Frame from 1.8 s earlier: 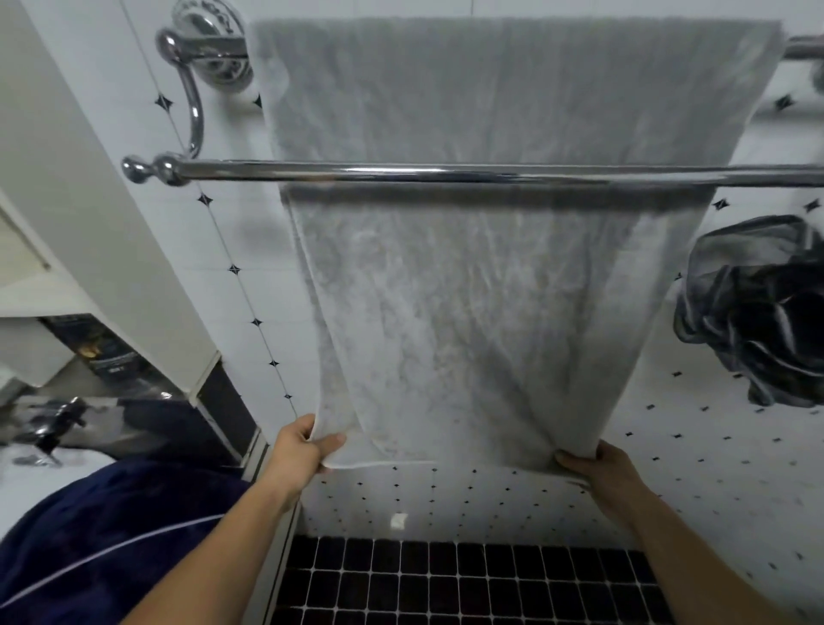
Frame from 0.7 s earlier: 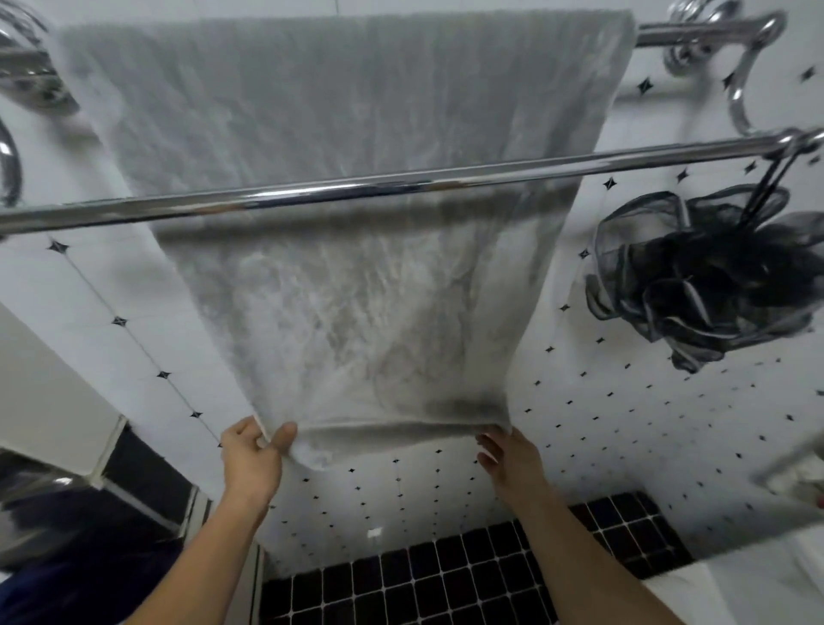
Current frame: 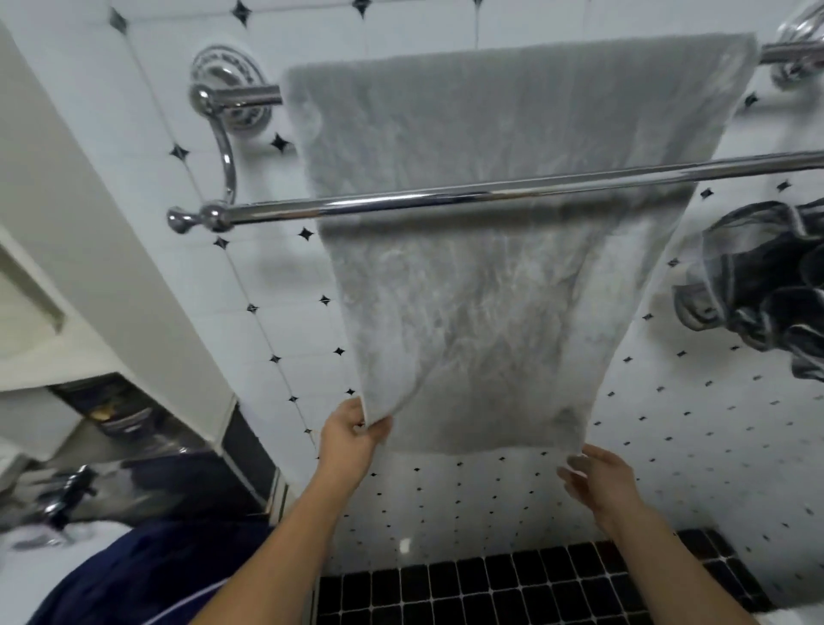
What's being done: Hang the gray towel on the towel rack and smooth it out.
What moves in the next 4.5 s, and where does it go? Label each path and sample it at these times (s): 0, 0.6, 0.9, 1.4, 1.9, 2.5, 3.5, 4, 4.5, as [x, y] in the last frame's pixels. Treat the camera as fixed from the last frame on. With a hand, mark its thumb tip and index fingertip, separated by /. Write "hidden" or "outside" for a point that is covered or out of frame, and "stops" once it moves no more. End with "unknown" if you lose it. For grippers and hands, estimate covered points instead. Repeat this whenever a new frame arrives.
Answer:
gray towel: [489, 245] [507, 253] [503, 260] [489, 278] [481, 285] [465, 289] [475, 285] [473, 285] [503, 273]
left hand: [388, 417]/[387, 410] [420, 453]/[428, 443] [436, 491]/[435, 503] [439, 522]/[466, 527] [408, 540]/[431, 536] [332, 496]/[354, 485] [330, 457]/[354, 456] [350, 452]/[372, 452] [370, 477]/[360, 518]
right hand: [567, 463]/[570, 453] [431, 430]/[428, 426] [458, 485]/[460, 482] [462, 557]/[455, 549] [533, 541]/[525, 511] [579, 462]/[561, 462] [597, 303]/[611, 303] [509, 323]/[536, 305] [366, 361]/[357, 355]

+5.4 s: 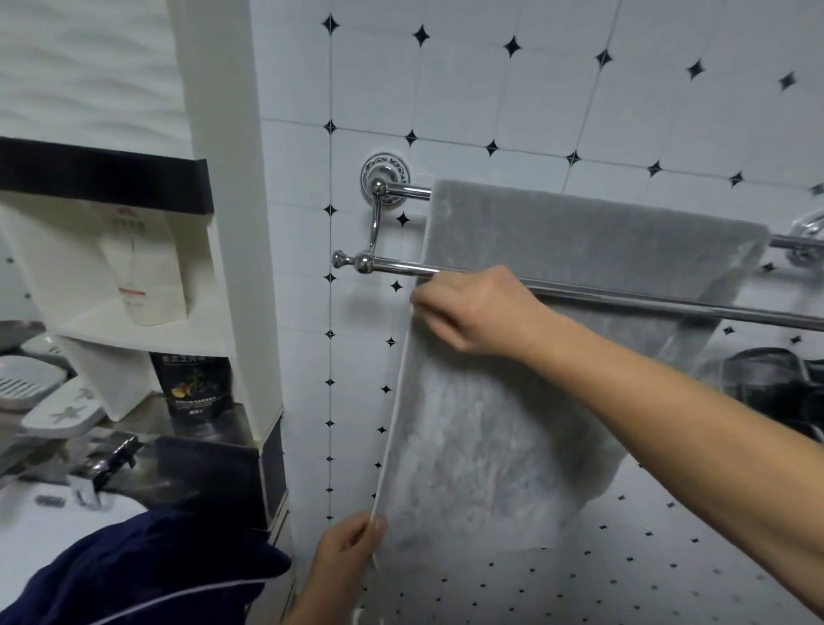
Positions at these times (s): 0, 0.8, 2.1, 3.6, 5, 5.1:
gray towel: [528, 380] [525, 369] [527, 360] [554, 359] stops
left hand: [384, 518]/[374, 547] [383, 512]/[378, 534] [384, 508]/[383, 523] [472, 206]/[448, 191] [475, 181]/[463, 163] [474, 196]/[468, 182]
right hand: [431, 304]/[424, 296] [471, 196]/[459, 186] [519, 173]/[523, 187] [757, 235]/[789, 225] [758, 228]/[790, 229] [734, 241]/[741, 223]

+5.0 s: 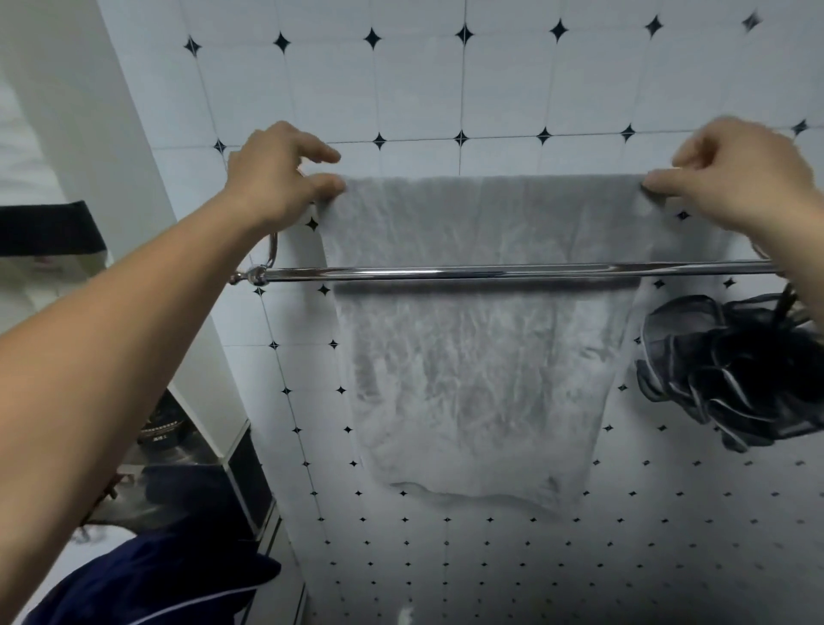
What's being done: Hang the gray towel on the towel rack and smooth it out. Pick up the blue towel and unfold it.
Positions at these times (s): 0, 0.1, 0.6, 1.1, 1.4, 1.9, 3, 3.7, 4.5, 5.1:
dark blue towel with white trim: [154, 580] [154, 580] [154, 580] [154, 580] [154, 580] [154, 580] [154, 580] outside outside outside
left hand: [349, 179]/[340, 162] [354, 193]/[350, 181] [341, 212]/[337, 200] [343, 210]/[322, 195] [329, 172]/[333, 174] [348, 218]/[316, 211] [328, 204]/[317, 177] outside/[37, 618] outside [182, 519]/[204, 448]
right hand: [633, 181]/[668, 177] [614, 198]/[622, 178] [631, 223]/[647, 212] [627, 204]/[645, 185] [623, 182]/[639, 175] [629, 189]/[644, 177] [573, 210]/[577, 202] [197, 594]/[205, 576] [114, 618]/[115, 613] [179, 439]/[166, 455]

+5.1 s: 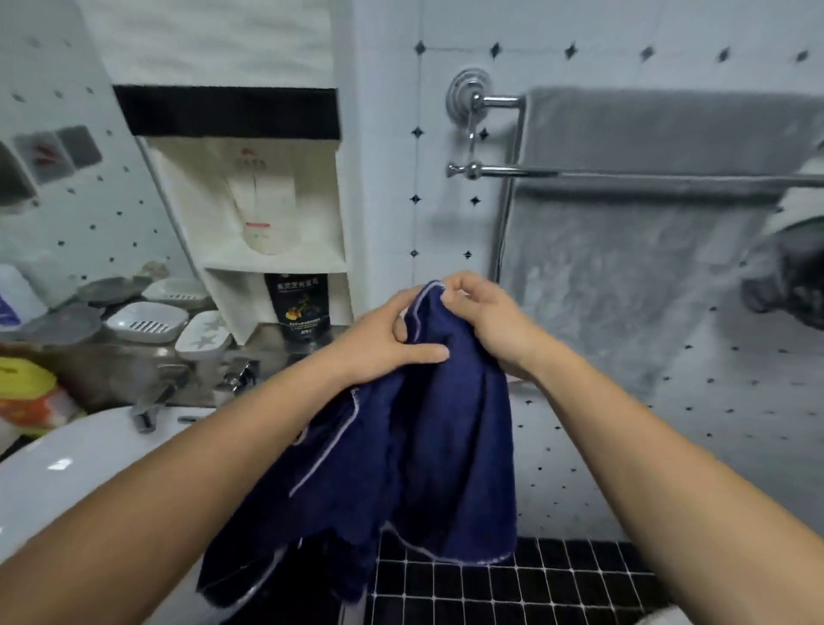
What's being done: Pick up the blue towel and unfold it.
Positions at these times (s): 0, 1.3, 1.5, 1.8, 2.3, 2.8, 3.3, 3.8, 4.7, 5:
dark blue towel with white trim: [393, 457] outside outside [763, 384] [749, 439] [804, 443] [820, 484] [756, 475] [802, 469] [807, 439]
left hand: [444, 355]/[437, 309] [788, 253]/[784, 242] [795, 174]/[811, 171] [775, 130]/[786, 132] [614, 263]/[619, 277] [642, 351]/[691, 359] [811, 455]/[709, 386] [734, 402]/[673, 368] [693, 371]/[692, 376] [608, 315]/[629, 327]
right hand: [440, 294]/[443, 301] [790, 239]/[799, 221] [737, 342]/[736, 324] [705, 427]/[693, 422] [775, 330]/[779, 319] outside outside outside outside outside

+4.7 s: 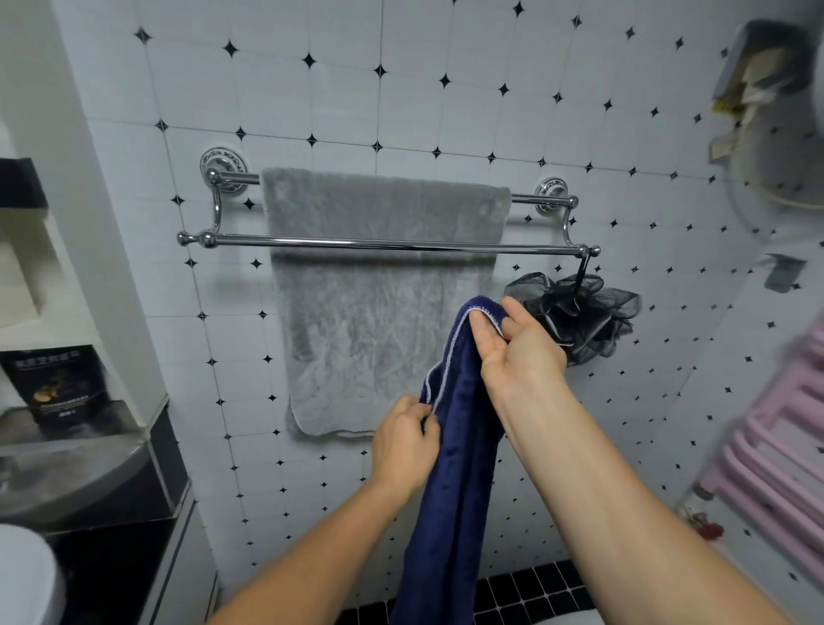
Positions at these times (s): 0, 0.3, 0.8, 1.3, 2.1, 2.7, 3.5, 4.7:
dark blue towel with white trim: [451, 496] [457, 467] [373, 488] [371, 494] [449, 503] [396, 484] [340, 432] [356, 459]
left hand: [429, 412]/[434, 416] [361, 367]/[373, 377] [400, 328]/[413, 334] [361, 380]/[351, 336] [411, 384]/[413, 379] [389, 315]/[375, 318] [266, 271]/[247, 277] [219, 321]/[220, 327]
right hand: [494, 327]/[497, 303] [539, 346]/[537, 322] [438, 380]/[455, 334] [354, 351]/[368, 338] [429, 364]/[425, 342] [418, 460]/[417, 429] [465, 440]/[490, 460] [479, 331]/[504, 337]

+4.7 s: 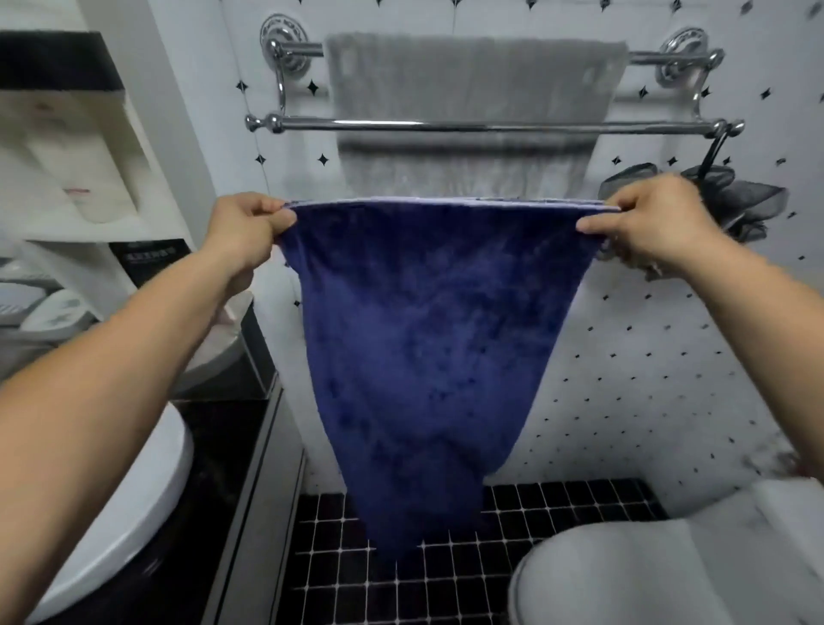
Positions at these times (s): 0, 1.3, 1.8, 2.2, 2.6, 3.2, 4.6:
dark blue towel with white trim: [427, 354] [424, 359] [439, 377] [424, 369] [425, 382] [409, 402] [419, 317]
left hand: [291, 212]/[293, 216] [282, 214]/[279, 219] [335, 337]/[341, 335] [291, 255]/[288, 252] [292, 235]/[292, 232] [340, 299]/[338, 301] [315, 226]/[313, 227]
right hand: [571, 225]/[600, 233] [559, 250]/[586, 254] [549, 245]/[571, 253] [553, 253]/[574, 259] [592, 271]/[606, 270] [577, 242]/[582, 242] [581, 222]/[574, 216]

